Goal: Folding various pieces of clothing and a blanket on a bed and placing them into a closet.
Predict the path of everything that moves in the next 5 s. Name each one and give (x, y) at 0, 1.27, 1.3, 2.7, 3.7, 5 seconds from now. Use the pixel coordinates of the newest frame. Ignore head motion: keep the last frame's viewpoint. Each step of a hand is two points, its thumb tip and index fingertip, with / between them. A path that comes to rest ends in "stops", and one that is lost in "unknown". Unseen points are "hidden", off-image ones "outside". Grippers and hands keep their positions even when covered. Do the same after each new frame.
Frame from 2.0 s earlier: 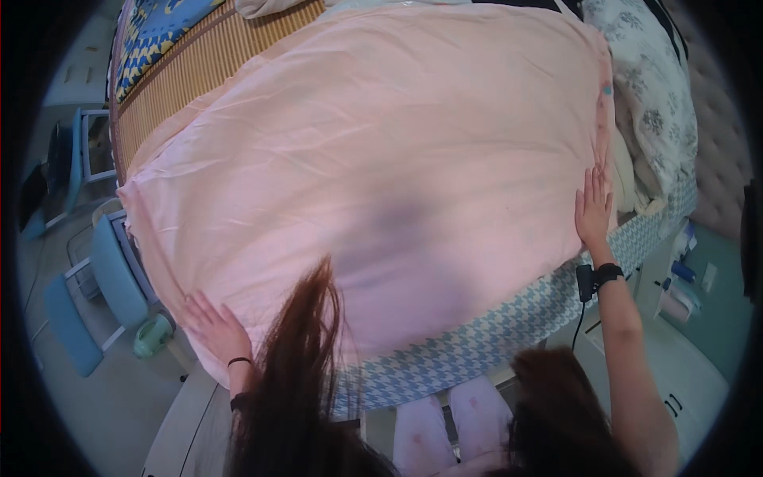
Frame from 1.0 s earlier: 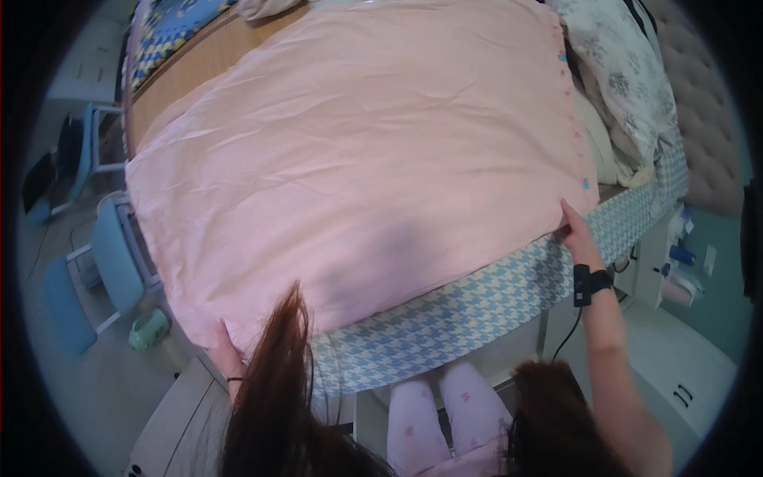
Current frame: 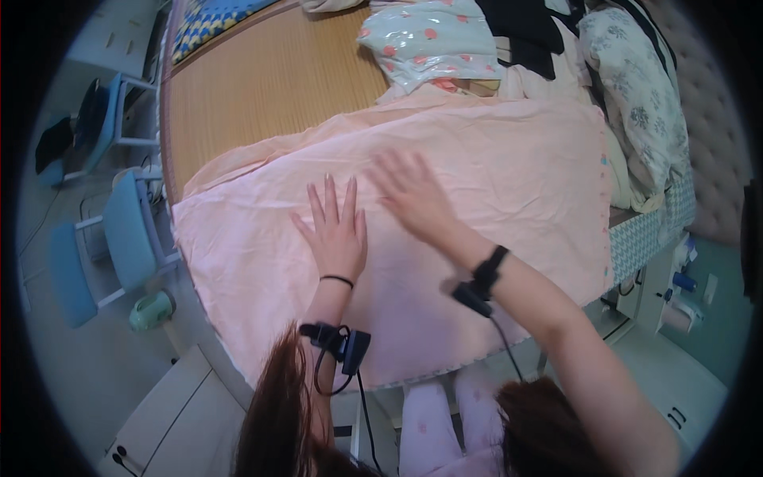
pink blanket: (411, 238) (411, 238) (411, 238) (345, 238) (326, 259) (322, 255)
left hand: (355, 216)/(345, 184) (319, 321)/(294, 304) (319, 321)/(294, 304) (290, 340)/(284, 318) (188, 266)/(166, 252) (177, 214)/(178, 223)
right hand: (387, 201)/(376, 167) (539, 243)/(540, 219) (547, 246)/(550, 223) (355, 404)/(358, 382) (373, 287)/(397, 258) (298, 154)/(303, 142)

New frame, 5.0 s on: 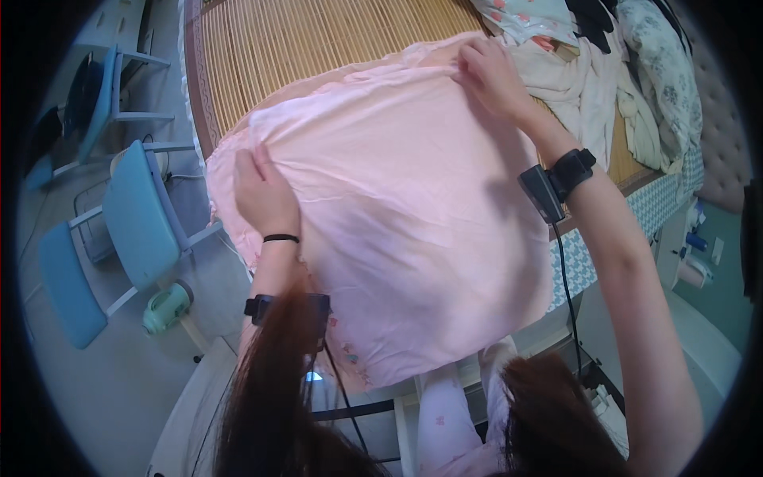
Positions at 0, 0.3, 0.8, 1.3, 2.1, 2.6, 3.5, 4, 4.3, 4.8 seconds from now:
pink blanket: (387, 215) (373, 205) (374, 208) (374, 208) (386, 226) (452, 292) (493, 298) (512, 287) (512, 287) (508, 296)
left hand: (266, 149)/(262, 164) (276, 153)/(259, 145) (322, 267)/(288, 246) (396, 349)/(368, 335) (380, 391)/(356, 405) (443, 431)/(430, 417) (426, 319)/(400, 309) (431, 288)/(418, 260) (382, 304)/(359, 286) (421, 344)/(390, 336)
right hand: (455, 80)/(462, 69) (421, 65)/(432, 50) (455, 194)/(451, 159) (452, 307)/(444, 283) (544, 309)/(543, 294) (578, 359)/(574, 347) (605, 232)/(598, 226) (548, 244)/(548, 217) (583, 221)/(588, 200) (574, 275)/(595, 256)

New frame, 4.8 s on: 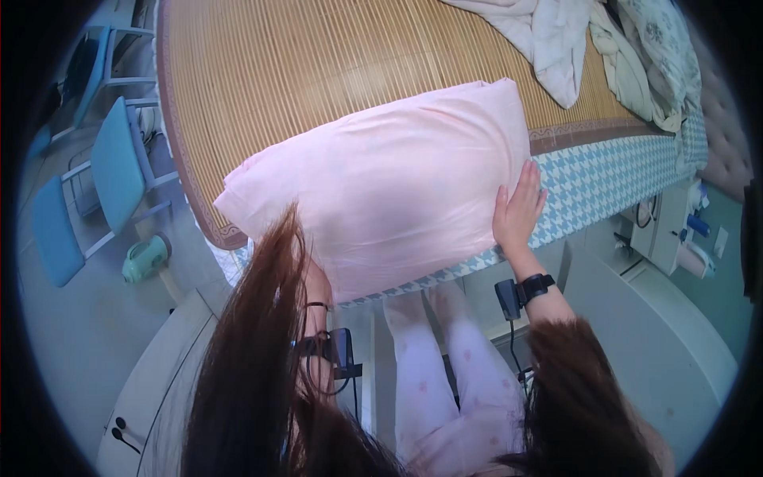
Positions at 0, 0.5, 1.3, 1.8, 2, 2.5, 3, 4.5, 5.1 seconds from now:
pink blanket: (387, 191) (370, 200) (362, 216) (295, 255) (269, 268) (247, 274) (239, 245) (367, 401) outside
left hand: (304, 251)/(271, 237) (371, 216)/(354, 186) (389, 224)/(372, 193) (362, 290)/(347, 260) (289, 333)/(264, 317) (283, 288)/(273, 257) (226, 267)/(203, 260) (359, 434)/(376, 417) outside
right hand: (503, 190)/(530, 165) (390, 203)/(388, 168) (522, 218)/(512, 214) (331, 385)/(333, 345) (270, 363)/(261, 343) (290, 362)/(270, 338) (260, 247)/(249, 205) (434, 379)/(434, 350) unknown

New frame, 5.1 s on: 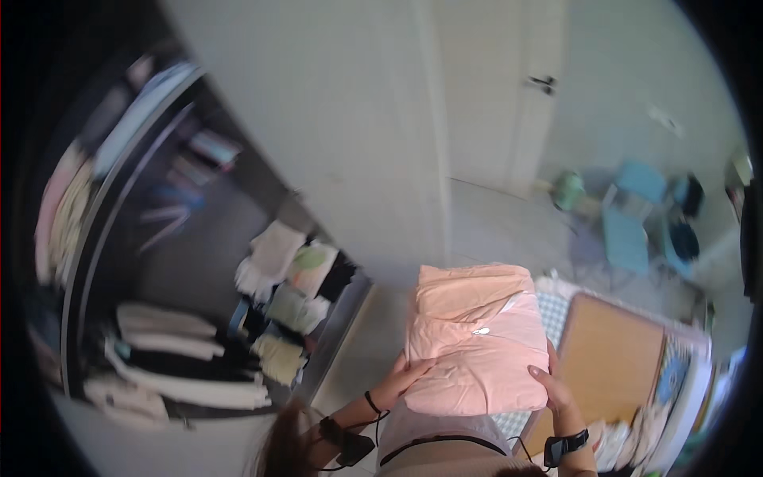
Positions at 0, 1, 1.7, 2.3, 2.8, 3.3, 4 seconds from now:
pink blanket: (477, 340) (98, 174) (124, 107) (108, 106) (103, 113) (116, 109) (114, 116)
left hand: (433, 366)/(433, 349) (43, 254)/(49, 228) (72, 130)/(80, 127) (82, 150)/(77, 121) (73, 150)/(68, 125) (82, 127)/(80, 128) (100, 132)/(86, 125)
right hand: (529, 370)/(538, 335) (113, 77)/(106, 90) (115, 97)/(146, 71) (100, 114)/(109, 89) (121, 85)/(106, 76) (117, 78)/(112, 70) (114, 103)/(118, 84)

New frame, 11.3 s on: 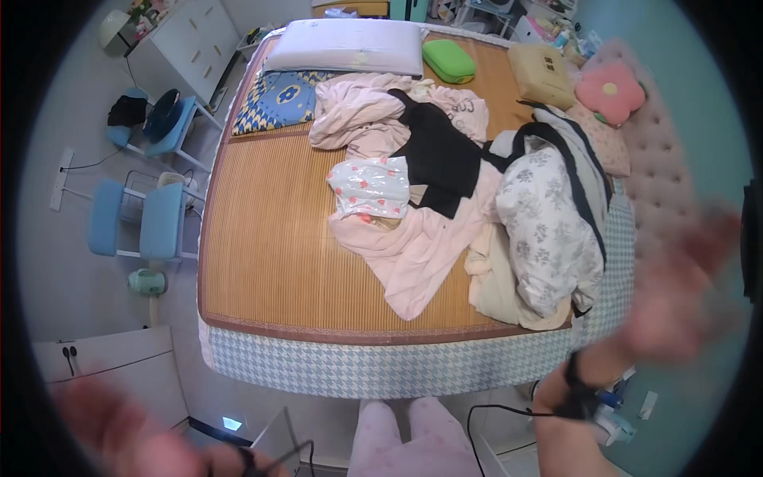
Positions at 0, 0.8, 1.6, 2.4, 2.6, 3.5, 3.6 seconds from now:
white plastic bag with pink dots: (370, 187) (370, 189) (282, 230) stops
black shorts with beige lining: (439, 173) (439, 173) (439, 173) (413, 213) (393, 269) (335, 292) (333, 294)
black sleeveless top: (423, 119) (423, 119) (423, 119) (423, 119) (423, 119) (378, 294) (380, 294)
left hand: (118, 379)/(108, 319) (345, 253)/(350, 254) (279, 251)/(284, 249) (341, 272)/(346, 274) (375, 280)/(377, 284) (369, 303)/(370, 300) (371, 318)/(369, 305)
right hand: (616, 272)/(618, 213) (375, 207)/(382, 206) (402, 209)/(415, 194) (420, 245)/(421, 235) (388, 311)/(388, 301) (379, 360)/(374, 355) (393, 352)/(390, 350)

